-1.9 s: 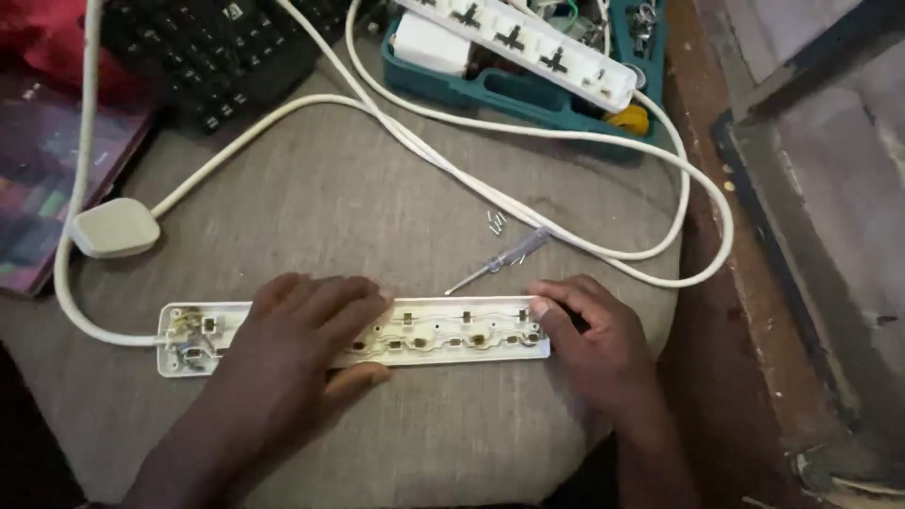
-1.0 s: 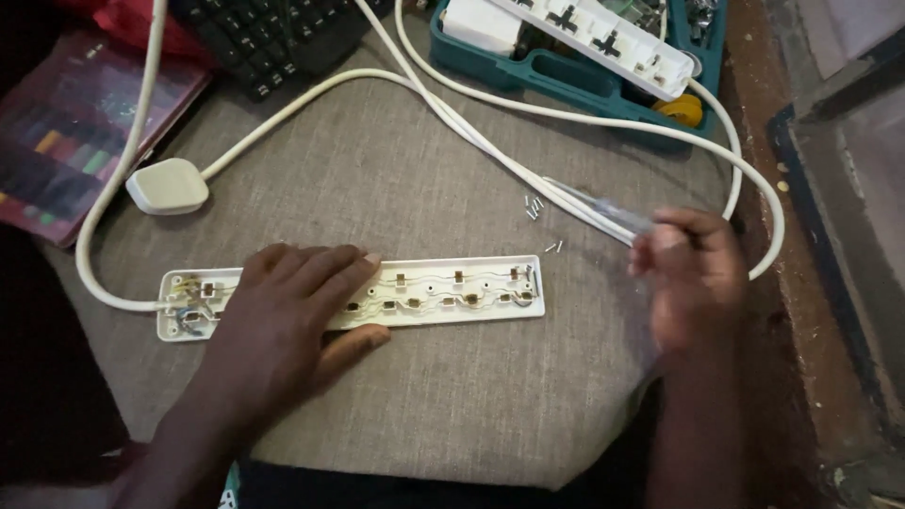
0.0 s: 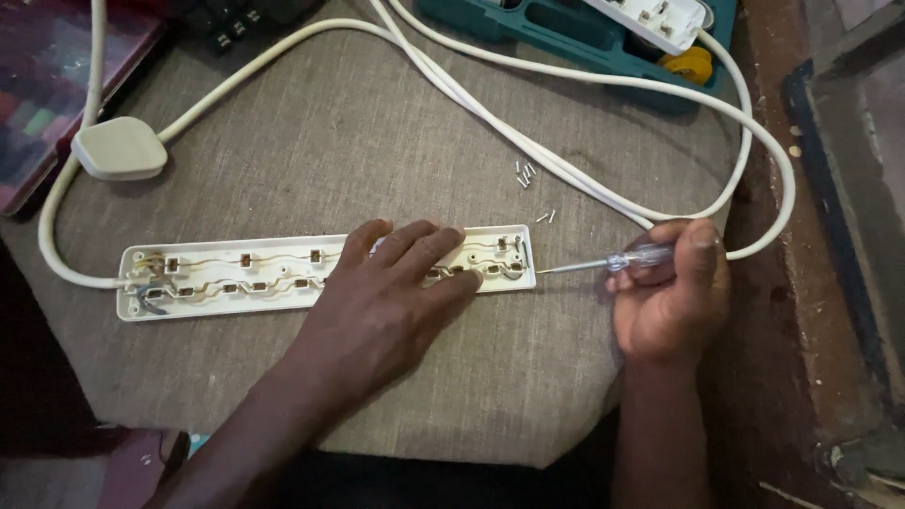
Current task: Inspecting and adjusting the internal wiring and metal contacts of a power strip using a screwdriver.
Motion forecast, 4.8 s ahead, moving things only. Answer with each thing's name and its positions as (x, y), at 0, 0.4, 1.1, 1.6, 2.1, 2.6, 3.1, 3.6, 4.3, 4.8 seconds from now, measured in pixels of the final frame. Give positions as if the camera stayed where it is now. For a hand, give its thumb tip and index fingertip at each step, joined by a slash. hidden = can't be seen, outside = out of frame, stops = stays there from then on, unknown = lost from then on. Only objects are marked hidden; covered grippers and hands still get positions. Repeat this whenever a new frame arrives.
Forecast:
clear-handled tester screwdriver: (622, 262) (631, 247) (634, 289) (607, 282) (588, 282) (645, 315) (540, 252) (603, 232) (592, 220) (557, 222)
left hand: (451, 303)/(474, 279) (460, 310)/(471, 287) (458, 305)/(471, 287) (458, 307)/(474, 283) (459, 302)/(473, 284) (459, 305)/(473, 284) (456, 290)/(444, 294) (453, 298)/(444, 195) (408, 263)/(413, 247) (412, 245)/(418, 249)
right hand: (702, 232)/(654, 242) (650, 226)/(670, 234) (653, 279)/(644, 282) (614, 274)/(609, 275) (583, 285)/(588, 277) (609, 288)/(605, 276) (515, 252)/(511, 239) (577, 220)/(579, 217) (561, 212)/(571, 219) (531, 220)/(542, 220)

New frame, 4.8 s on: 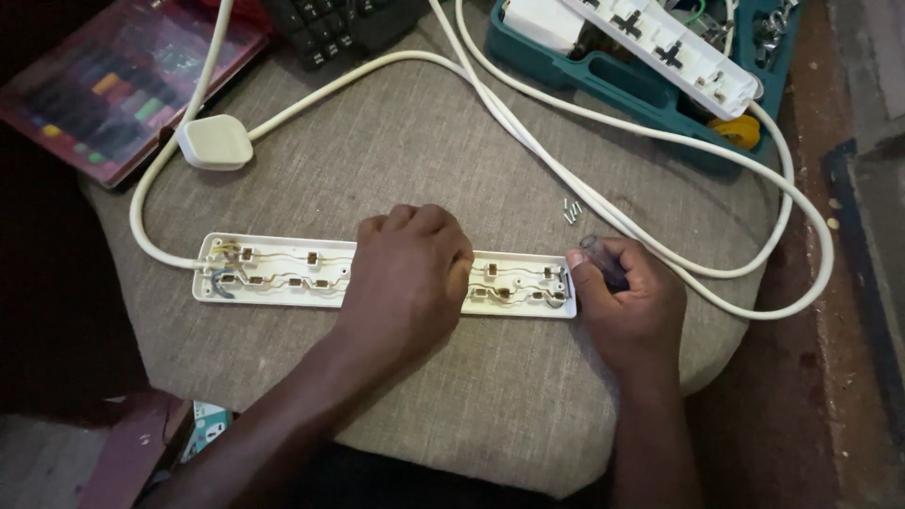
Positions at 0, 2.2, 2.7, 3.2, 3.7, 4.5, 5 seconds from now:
clear-handled tester screwdriver: (601, 260) (631, 412) (549, 358) (517, 355) (521, 348) (516, 300) (541, 288)
left hand: (462, 263)/(465, 267) (404, 243)/(420, 206) (404, 316)/(395, 275) (407, 312)/(395, 283) stops
right hand: (578, 255)/(587, 256) (752, 432)/(629, 371) (522, 358)/(541, 345) (489, 357)/(505, 337) (495, 349)/(519, 332) (493, 289)/(521, 264) (544, 288)/(560, 271)

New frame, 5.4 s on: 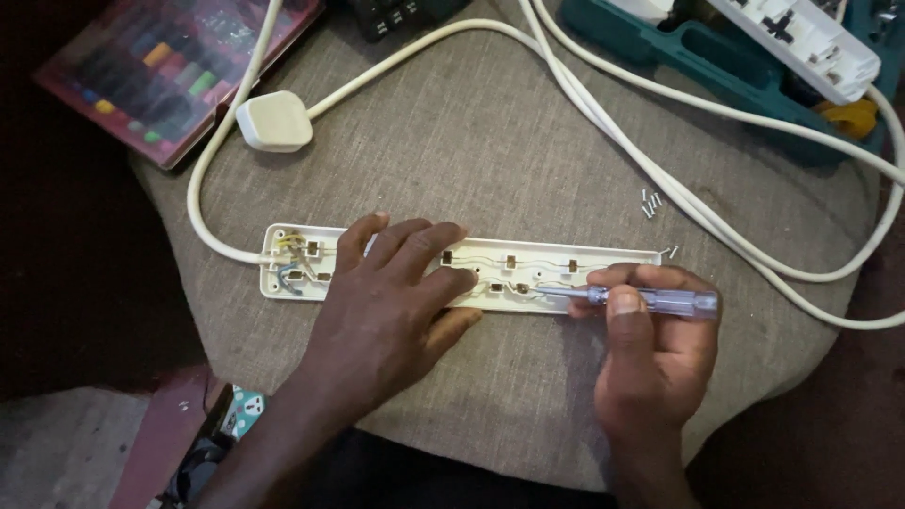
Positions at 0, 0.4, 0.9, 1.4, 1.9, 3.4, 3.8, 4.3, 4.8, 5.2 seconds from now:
clear-handled tester screwdriver: (622, 297) (611, 300) (600, 314) (592, 297) (686, 344) (629, 374) (623, 375) (630, 380) (630, 377) (625, 374)
left hand: (476, 316)/(467, 283) (478, 317)/(468, 284) (477, 319)/(468, 280) (479, 318)/(470, 278) (476, 310)/(466, 279) (548, 295)/(530, 301) (547, 296)/(531, 301) (544, 304)/(536, 300) (539, 301)/(534, 296) (537, 299)/(543, 289)
right hand: (619, 296)/(642, 280) (602, 301)/(615, 285) (589, 319)/(610, 300) (589, 304)/(601, 289) (693, 333)/(709, 341) (621, 386)/(623, 357) (608, 396)/(623, 351) (620, 396)/(628, 356) stops

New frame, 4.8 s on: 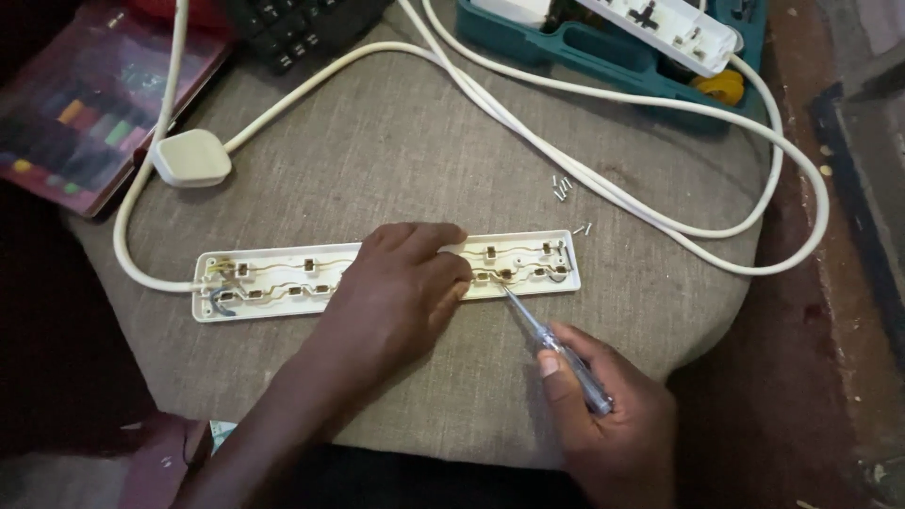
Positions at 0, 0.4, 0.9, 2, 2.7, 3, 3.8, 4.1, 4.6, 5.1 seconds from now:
clear-handled tester screwdriver: (554, 346) (552, 345) (555, 341) (599, 321) (583, 340) (583, 342) (589, 334) (590, 331) stops
left hand: (464, 290)/(461, 286) (463, 288)/(467, 278) (453, 304)/(470, 284) (476, 287)/(478, 264) (481, 292)/(479, 280) (485, 293)/(481, 277) (485, 290)/(485, 271) (480, 290)/(485, 276) (473, 283)/(480, 281) (477, 281)/(485, 280)
right hand: (551, 363)/(554, 330) (549, 362)/(552, 329) (552, 356)/(555, 328) (602, 336)/(595, 309) (577, 352)/(579, 330) (579, 356)/(579, 333) (596, 354)/(585, 318) (600, 351)/(585, 316) (604, 340)/(585, 308) (601, 345)/(586, 309)

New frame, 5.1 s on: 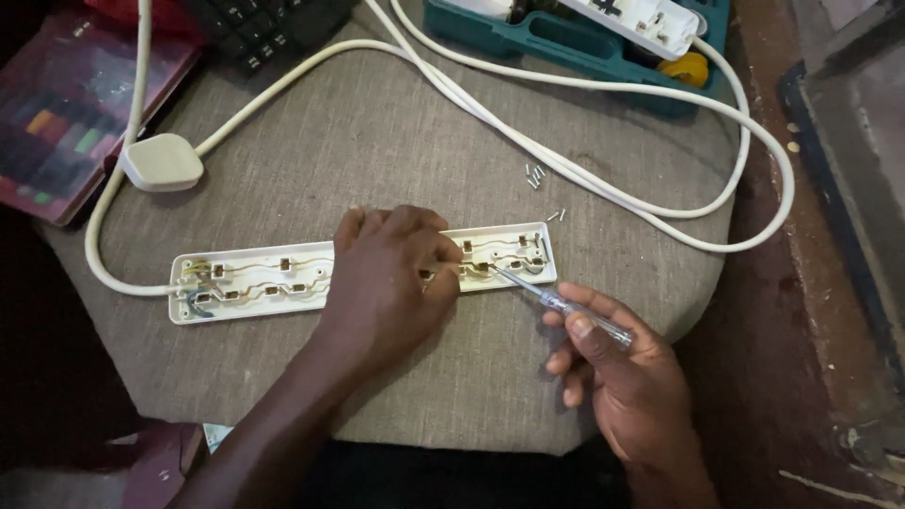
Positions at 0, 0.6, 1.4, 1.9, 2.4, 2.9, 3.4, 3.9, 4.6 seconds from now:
clear-handled tester screwdriver: (563, 305) (560, 311) (549, 313) (548, 312) (552, 315) (562, 325) (509, 328) (492, 327) (484, 326)
left hand: (448, 266)/(458, 265) (452, 261)/(454, 260) (432, 268)/(448, 254) (440, 257)/(450, 263) (398, 244)/(430, 221) (409, 297)/(395, 235) (408, 303)/(379, 272) (409, 309)/(377, 276) (409, 298)/(386, 260)
right hand: (574, 323)/(561, 290) (563, 330)/(557, 296) (547, 329)/(553, 302) (548, 329)/(553, 300) (551, 332)/(555, 305) (564, 335)/(568, 312) (510, 343)/(513, 317) (488, 339)/(492, 309) (485, 350)/(495, 310)

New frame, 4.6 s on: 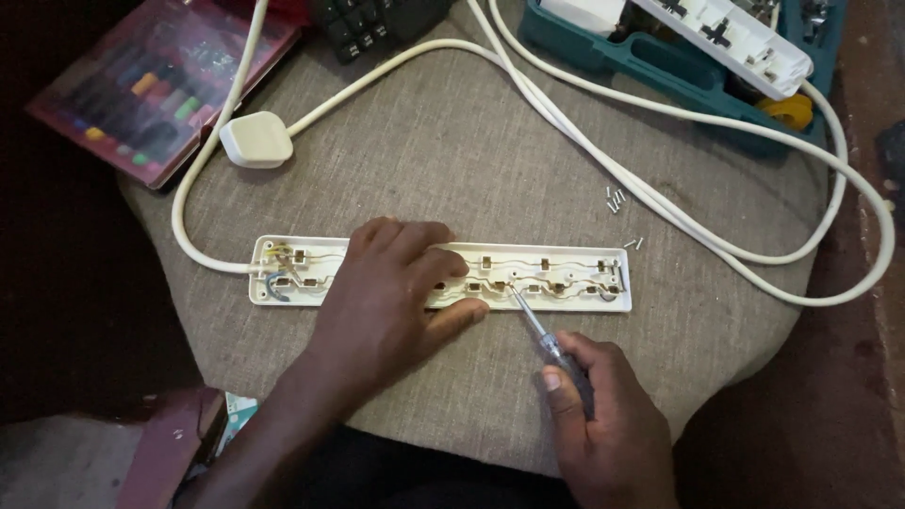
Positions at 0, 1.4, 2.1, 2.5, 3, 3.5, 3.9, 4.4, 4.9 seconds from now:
clear-handled tester screwdriver: (552, 348) (554, 336) (583, 356) (523, 330) (513, 323) (519, 326) (506, 333) (512, 340) (457, 337)
left hand: (483, 310)/(464, 269) (450, 261)/(471, 261) (409, 308)/(396, 234) (423, 305)/(400, 236) (426, 307)/(403, 234) (427, 302)/(405, 232) (427, 301)/(404, 231) (425, 298)/(399, 230) (397, 313)/(365, 196)
right hand: (552, 373)/(562, 333) (552, 351)/(565, 331) (576, 362)/(586, 342) (518, 343)/(524, 322) (509, 337)/(510, 310) (520, 344)/(523, 319) (503, 357)/(519, 322) (504, 361)/(515, 319) (458, 349)/(451, 311)

